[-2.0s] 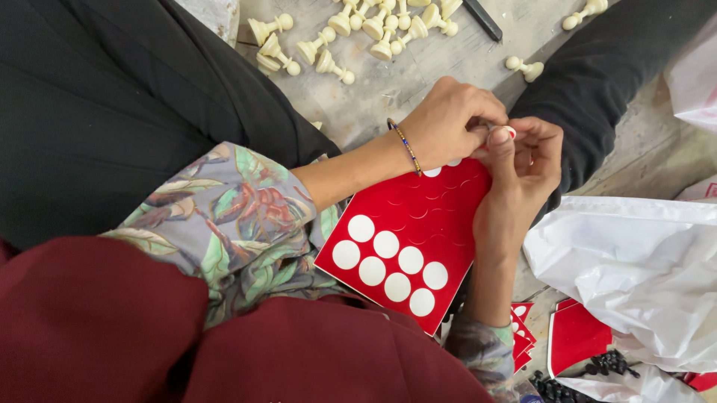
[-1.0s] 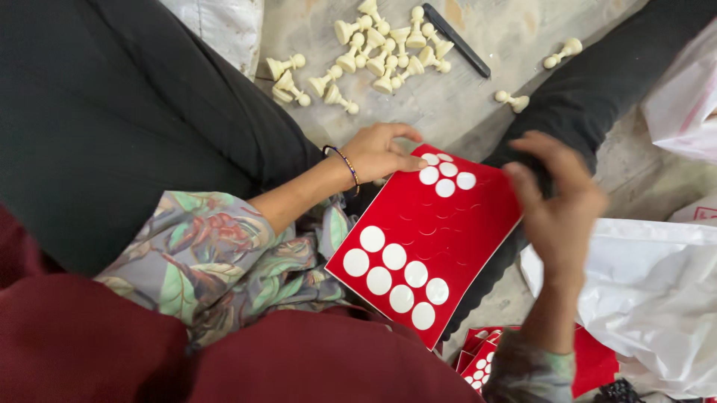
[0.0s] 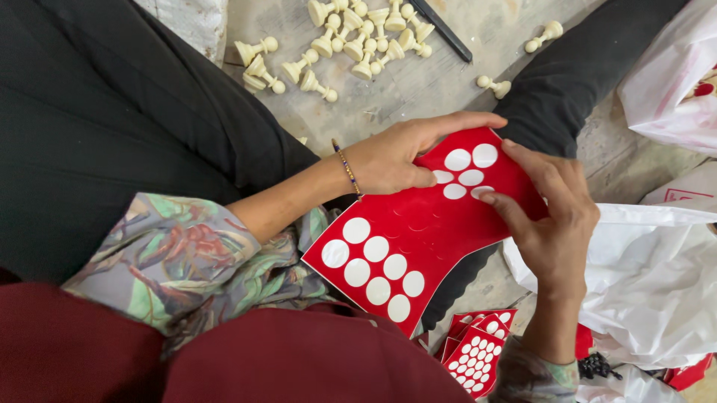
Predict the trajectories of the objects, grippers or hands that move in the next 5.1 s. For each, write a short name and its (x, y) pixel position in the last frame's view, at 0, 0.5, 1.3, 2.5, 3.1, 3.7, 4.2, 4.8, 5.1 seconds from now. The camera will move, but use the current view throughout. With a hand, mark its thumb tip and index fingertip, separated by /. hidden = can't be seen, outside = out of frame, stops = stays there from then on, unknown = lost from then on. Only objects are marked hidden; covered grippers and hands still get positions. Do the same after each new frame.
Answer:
red felt sticker sheet: (417, 224) (413, 235) (413, 231) (387, 228) stops
cream chess pawn: hidden hidden hidden (416, 105) (422, 121) (412, 124) (414, 138) (543, 138) hidden
round red felt sticker: hidden (493, 178) (513, 171) (418, 132) (421, 126) (412, 127) (414, 140) (544, 146) hidden
left hand: (434, 181)/(503, 119) (459, 183)/(481, 158) (444, 163)/(451, 156) (407, 82)/(422, 72) (417, 102)/(431, 93) (408, 109)/(419, 103) (409, 119)/(418, 116) (431, 151)/(448, 135) (376, 121)/(361, 79)
right hand: (484, 193)/(513, 148) (495, 176)/(497, 170) (524, 168)/(529, 172) (426, 138)/(429, 133) (431, 123)/(432, 120) (423, 126)/(428, 119) (445, 125)/(434, 124) (552, 145)/(576, 134) (690, 131)/outside

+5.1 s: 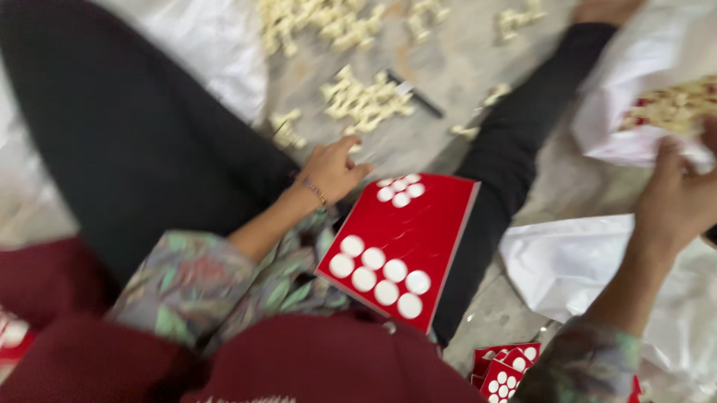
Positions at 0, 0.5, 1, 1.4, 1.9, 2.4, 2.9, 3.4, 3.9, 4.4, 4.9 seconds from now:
red felt sticker sheet: (399, 244) (412, 244) (420, 257) (411, 261) (416, 261) (417, 267) (422, 269) (418, 265) (419, 266) (424, 273) (429, 278)
left hand: (378, 169)/(364, 141) (405, 198)/(415, 153) (423, 220)/(456, 168) (433, 225)/(454, 189) (428, 222)/(456, 186) (419, 234)/(445, 201) (414, 240)/(443, 198) (409, 222)/(438, 185) (429, 226)/(436, 185) (439, 237)/(442, 191) (429, 237)/(435, 224)
right hand: (633, 151)/(657, 143) (420, 220)/(430, 184) (423, 227)/(438, 199) (428, 227)/(438, 223) (435, 229)/(440, 231) (429, 237)/(439, 243) (430, 246)/(440, 250) (430, 242)/(441, 234) (427, 244)/(442, 220) (440, 247)/(454, 228) (444, 239)/(452, 233)

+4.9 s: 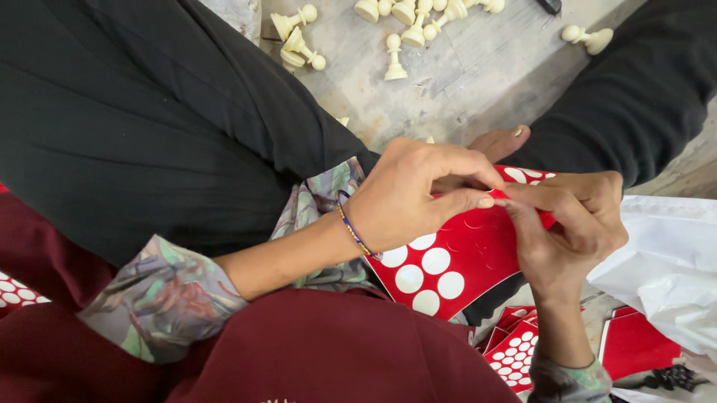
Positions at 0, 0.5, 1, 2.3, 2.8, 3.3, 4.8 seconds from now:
red felt sticker sheet: (470, 241) (470, 236) (466, 234) (474, 128) stops
cream chess pawn: hidden hidden hidden hidden hidden outside (460, 65)
round red felt sticker: (499, 196) (506, 192) (509, 188) (439, 51) (465, 44) (487, 33) (458, 73)
left hand: (483, 199)/(495, 182) (487, 190)/(490, 180) (486, 181)/(494, 172) outside outside outside (471, 30)/(490, 32)
right hand: (504, 191)/(517, 189) (513, 191)/(521, 196) (522, 191)/(518, 193) (443, 42)/(447, 39) (469, 40)/(472, 39) (495, 35)/(496, 30) (467, 72)/(471, 66)

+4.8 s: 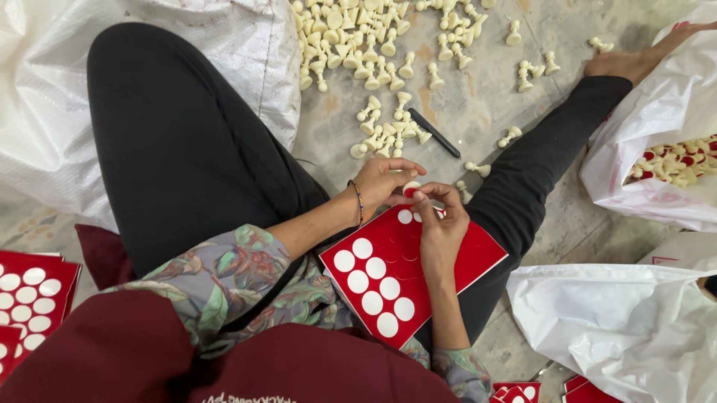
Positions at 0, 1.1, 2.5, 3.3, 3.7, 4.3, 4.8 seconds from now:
red felt sticker sheet: (408, 263) (408, 263) (414, 268) (419, 282) (418, 280) (416, 296) (413, 289)
cream chess pawn: (411, 189) (383, 203) hidden hidden hidden hidden hidden
cream chess pawn: hidden hidden hidden hidden hidden (393, 204) (416, 212)
round red felt sticker: (411, 193) (383, 206) hidden hidden hidden hidden hidden
round red felt sticker: hidden hidden hidden hidden (445, 239) (462, 231) (443, 226)
left hand: (415, 171)/(426, 173) (396, 182)/(404, 185) (415, 217)/(428, 186) (436, 239)/(456, 213) (438, 234)/(446, 228) (430, 257)/(439, 256) (403, 199)/(411, 196)
right hand: (417, 192)/(419, 189) (389, 198)/(392, 194) (438, 238)/(441, 216) (437, 250)/(440, 240) (440, 244)/(446, 236) (461, 236)/(464, 230) (451, 231)/(452, 225)

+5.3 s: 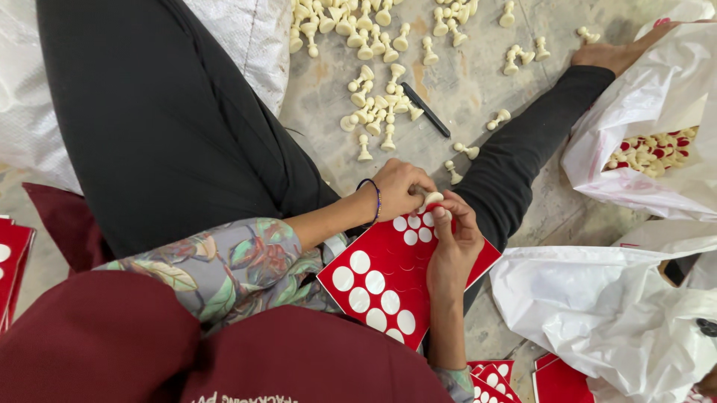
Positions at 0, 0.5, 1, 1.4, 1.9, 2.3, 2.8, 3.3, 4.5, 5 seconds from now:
cream chess pawn: (430, 200) (434, 202) (435, 203) (437, 204) (436, 207) (436, 209) outside hidden hidden hidden
round red felt sticker: (435, 207) (436, 206) (437, 206) (438, 207) (437, 208) (437, 207) outside hidden hidden hidden
left hand: (422, 196)/(434, 193) (422, 198)/(436, 195) (423, 199)/(439, 197) (426, 198)/(439, 194) (426, 199)/(438, 197) (426, 203)/(437, 199) (416, 182)/(413, 156) (419, 206)/(403, 223) (430, 240)/(435, 246) (428, 228)/(432, 242)
right hand: (440, 208)/(440, 204) (440, 206)/(440, 202) (440, 206)/(441, 203) (440, 206)/(446, 200) (442, 204)/(443, 201) (449, 204)/(446, 200) (715, 206)/outside (476, 228)/(482, 215) (442, 247)/(451, 241) (456, 245)/(459, 243)

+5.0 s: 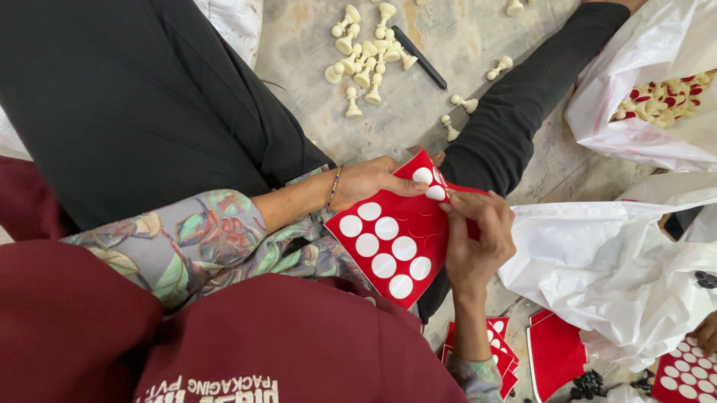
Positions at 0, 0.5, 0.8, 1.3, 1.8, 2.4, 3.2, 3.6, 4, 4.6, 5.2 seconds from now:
red felt sticker sheet: (406, 224) (410, 223) (411, 222) (404, 215) (343, 190) (343, 190) (343, 190) (343, 190) (343, 190) (343, 190) (343, 184)
cream chess pawn: hidden hidden hidden hidden hidden (362, 134) (378, 131) (372, 135) (369, 143) hidden hidden
round red felt sticker: hidden hidden (447, 201) (434, 190) (326, 145) (377, 135) (380, 129) (373, 137) hidden hidden hidden
left hand: (423, 186)/(428, 201) (421, 183)/(424, 203) (422, 183)/(430, 199) (406, 169)/(409, 187) (301, 143)/(290, 154) (361, 133)/(365, 130) (368, 121)/(379, 124) (366, 124)/(378, 129) (365, 135)/(365, 126) (309, 122)/(290, 90) (324, 174)/(326, 120)
right hand: (453, 203)/(456, 201) (448, 211)/(457, 201) (451, 203)/(453, 203) (442, 192)/(442, 194) (334, 149)/(348, 133) (383, 136)/(386, 135) (390, 125)/(388, 126) (378, 133)/(392, 122) (370, 154)/(381, 141) unknown

